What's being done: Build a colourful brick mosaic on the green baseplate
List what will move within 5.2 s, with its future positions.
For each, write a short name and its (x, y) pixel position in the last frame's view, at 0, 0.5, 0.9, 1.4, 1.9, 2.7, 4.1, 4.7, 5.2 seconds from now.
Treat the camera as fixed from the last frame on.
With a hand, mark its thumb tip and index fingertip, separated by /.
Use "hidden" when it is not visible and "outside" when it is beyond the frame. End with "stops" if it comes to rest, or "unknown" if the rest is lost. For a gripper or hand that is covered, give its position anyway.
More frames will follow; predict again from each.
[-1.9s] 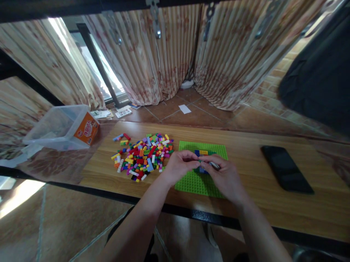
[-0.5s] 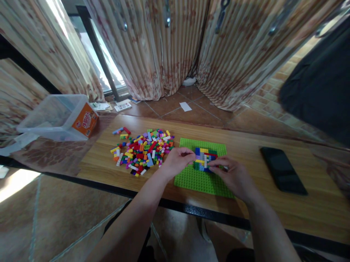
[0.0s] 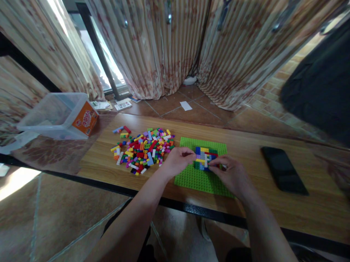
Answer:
lime green brick: hidden hidden hidden hidden hidden (165, 164) (187, 156) (208, 157) (201, 161)
long white brick: (223, 167) (225, 165) (225, 164) (225, 164) hidden hidden (199, 162) (222, 163) hidden
left hand: (197, 157)/(197, 160) (195, 158)/(196, 160) (194, 158)/(196, 161) (194, 158)/(196, 161) (182, 141)/(183, 144) (147, 128)/(148, 133) (190, 155)/(188, 154) (195, 161)/(196, 169) (196, 167)/(201, 166)
right hand: (209, 166)/(208, 166) (212, 164)/(211, 164) (210, 164)/(212, 164) (210, 164)/(210, 163) (228, 149)/(227, 152) (170, 169)/(168, 163) (188, 158)/(185, 157) (210, 161)/(208, 159) (205, 162)/(203, 161)

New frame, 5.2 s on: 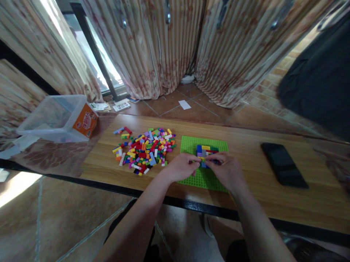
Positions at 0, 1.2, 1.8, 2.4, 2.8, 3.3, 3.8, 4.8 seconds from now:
small yellow brick: hidden hidden hidden hidden hidden (198, 154) (200, 156) (203, 159)
left hand: (198, 165)/(203, 164) (199, 164)/(203, 165) (168, 145)/(172, 142) (167, 150)/(165, 147) (168, 147)/(170, 148) (197, 152)/(199, 158) (204, 151)/(203, 163) (203, 165)/(203, 175)
right hand: (207, 160)/(204, 159) (208, 159)/(207, 159) (209, 157)/(208, 158) (209, 157)/(207, 158) (210, 156)/(207, 158) (210, 153)/(208, 153) (202, 158)/(199, 158) (206, 162)/(207, 164)

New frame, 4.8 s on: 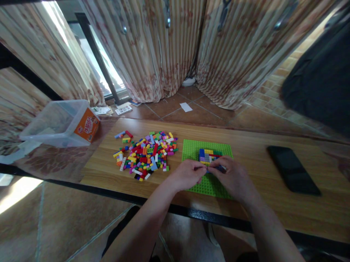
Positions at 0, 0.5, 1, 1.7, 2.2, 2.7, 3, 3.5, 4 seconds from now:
long white brick: (222, 169) (223, 167) (224, 166) (224, 164) (225, 165) (225, 165) (225, 165) (225, 165) (228, 163)
left hand: (206, 170)/(206, 181) (207, 170)/(204, 180) (206, 170)/(202, 181) (206, 170)/(202, 182) (169, 148)/(173, 149) (171, 155)/(172, 153) (170, 157)/(172, 156) (174, 156)/(175, 155) (196, 159)/(201, 150)
right hand: (209, 167)/(210, 169) (210, 165)/(210, 167) (211, 165)/(210, 166) (210, 165)/(210, 166) (210, 164)/(210, 165) (210, 163)/(210, 164) (210, 164)/(210, 165) (210, 163)/(210, 165) (213, 160)/(210, 160)

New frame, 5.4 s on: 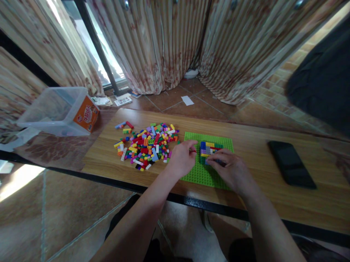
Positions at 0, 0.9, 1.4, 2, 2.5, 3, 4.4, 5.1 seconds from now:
small red brick: (195, 151) (197, 152) (200, 153) (204, 158) stops
long white brick: hidden hidden (231, 158) (228, 159) (223, 159) hidden (223, 157) (238, 156)
left hand: (193, 153)/(199, 144) (194, 155)/(202, 147) (197, 157)/(205, 149) (201, 158)/(211, 151) (201, 157)/(206, 149) (201, 157)/(207, 149) (168, 155)/(176, 143) (170, 151)/(178, 144)
right hand: (208, 161)/(206, 162) (211, 159)/(206, 163) (216, 154)/(213, 154) (214, 155)/(210, 155) (212, 156)/(208, 156) (208, 154)/(208, 157) (210, 151)/(208, 154) (226, 148)/(223, 151)

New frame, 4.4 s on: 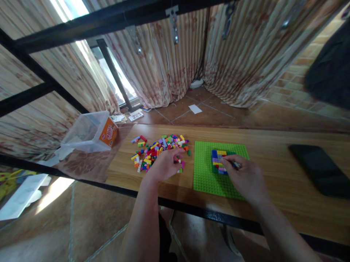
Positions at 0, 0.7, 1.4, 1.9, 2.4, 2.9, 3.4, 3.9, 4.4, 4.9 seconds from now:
magenta brick: (183, 165) (183, 160) (213, 160) (221, 164) (241, 171) (239, 174) (236, 173) stops
long white brick: (237, 165) (253, 163) (245, 164) (237, 168) (265, 174) (261, 176) (257, 174) (256, 173) (258, 170) (261, 166)
left hand: (180, 165)/(187, 153) (182, 161)/(189, 153) (213, 159)/(213, 157) (224, 160)/(222, 161) (215, 160)/(218, 163) (216, 161)/(216, 153) (227, 168)/(222, 155) (233, 169)/(223, 154) (231, 166)/(223, 154) (213, 152)/(211, 147)
right hand: (222, 159)/(221, 162) (238, 155)/(236, 158) (229, 160)/(225, 159) (222, 163)/(217, 162) (247, 172)/(241, 171) (244, 175)/(239, 176) (240, 172)/(239, 174) (239, 172)/(240, 172) (249, 167)/(248, 168) (272, 155)/(258, 151)

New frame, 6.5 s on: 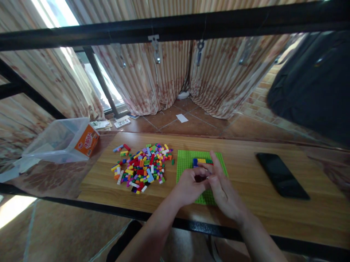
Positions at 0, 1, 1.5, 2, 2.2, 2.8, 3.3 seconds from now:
long white brick: (207, 175) (201, 180) (202, 178) (205, 179) stops
left hand: (218, 183)/(214, 185) (190, 174)/(193, 174) (196, 179)/(198, 179) (197, 179)/(199, 181) (197, 179)/(198, 181) (196, 179)/(197, 183) (192, 176)/(196, 177)
right hand: (209, 175)/(212, 153) (206, 180)/(203, 181) (205, 179)/(208, 181) (214, 177)/(213, 178) (214, 177)/(212, 178) (213, 178)/(210, 176) (215, 173)/(212, 174)

